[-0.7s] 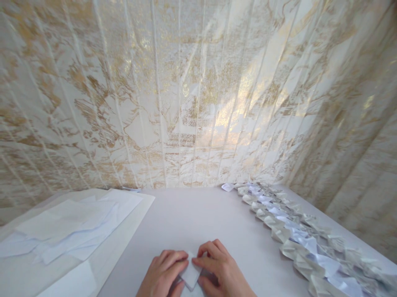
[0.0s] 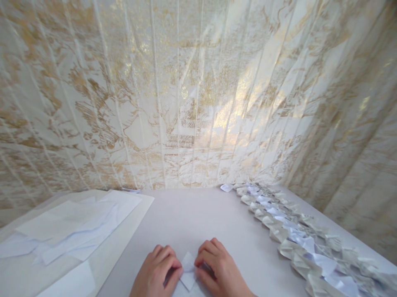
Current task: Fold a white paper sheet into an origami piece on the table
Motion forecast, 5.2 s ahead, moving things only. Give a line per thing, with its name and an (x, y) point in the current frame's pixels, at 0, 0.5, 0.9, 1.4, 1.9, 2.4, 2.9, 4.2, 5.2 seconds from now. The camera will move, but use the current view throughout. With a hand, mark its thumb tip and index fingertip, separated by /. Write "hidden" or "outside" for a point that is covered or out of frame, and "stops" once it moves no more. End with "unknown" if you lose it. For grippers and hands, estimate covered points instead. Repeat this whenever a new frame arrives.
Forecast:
small white folded origami paper: (188, 271) (188, 271) (189, 272) (189, 271) (191, 267) (187, 265) (189, 263) (189, 260) (187, 259)
left hand: (180, 267)/(178, 277) (175, 261)/(180, 264) (175, 263)/(180, 264) (176, 264)/(190, 248) (185, 264)/(184, 267) (176, 274)/(184, 269) (184, 264)/(180, 273) (180, 258)/(181, 265) (182, 255)/(185, 260)
right hand: (198, 269)/(196, 271) (194, 256)/(194, 260) (191, 265)/(194, 257) (211, 269)/(199, 255) (193, 282)/(191, 265) (197, 264)/(194, 272) (196, 265)/(198, 267) (200, 256)/(195, 260) (195, 264)/(185, 260)

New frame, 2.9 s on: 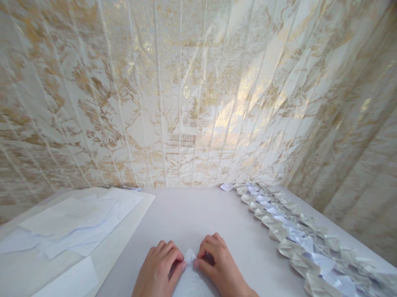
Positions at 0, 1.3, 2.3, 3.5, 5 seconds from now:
small white folded origami paper: (189, 261) (189, 258) (187, 256) (188, 250) (194, 259)
left hand: (184, 261)/(181, 270) (180, 256)/(182, 262) (182, 252)/(185, 258) (194, 253)/(190, 248) (199, 266)/(196, 264)
right hand: (196, 263)/(198, 264) (200, 254)/(195, 258) (195, 261)/(186, 257) (193, 249)/(196, 249) (194, 248)/(199, 259)

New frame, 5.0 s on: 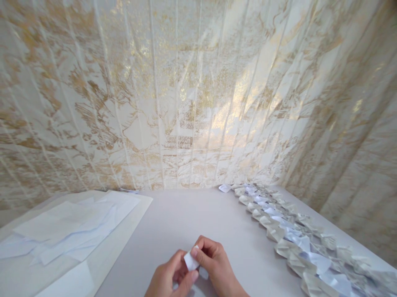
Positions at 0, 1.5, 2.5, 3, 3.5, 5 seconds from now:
small white folded origami paper: (191, 261) (187, 259) (192, 259) (179, 247) (181, 261) (186, 264)
left hand: (196, 268)/(194, 266) (184, 254)/(177, 263) (186, 255)/(183, 264) (182, 249)/(182, 263) (184, 248)/(183, 272) (189, 260)/(191, 285)
right hand: (191, 250)/(197, 261) (192, 253)/(193, 248) (188, 254)/(196, 265) (190, 268)/(178, 253) (185, 270)/(183, 263) (187, 262)/(192, 262)

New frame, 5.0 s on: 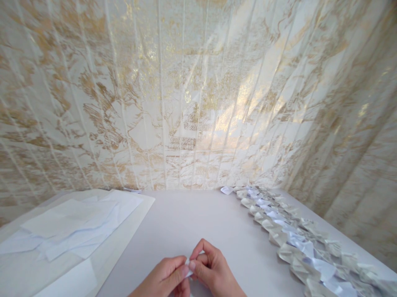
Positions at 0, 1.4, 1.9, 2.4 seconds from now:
small white folded origami paper: (188, 266) (192, 257) (190, 259) (189, 254)
right hand: (189, 263)/(193, 263) (199, 252)/(194, 253) (196, 256)/(191, 254) (194, 256)/(192, 251)

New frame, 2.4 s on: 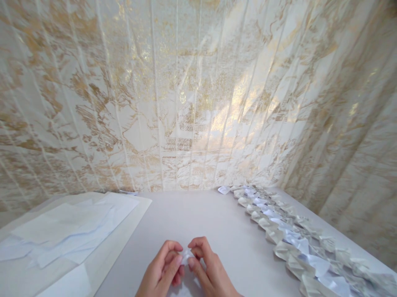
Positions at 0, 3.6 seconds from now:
right hand: (191, 258)/(189, 252) (197, 249)/(196, 255)

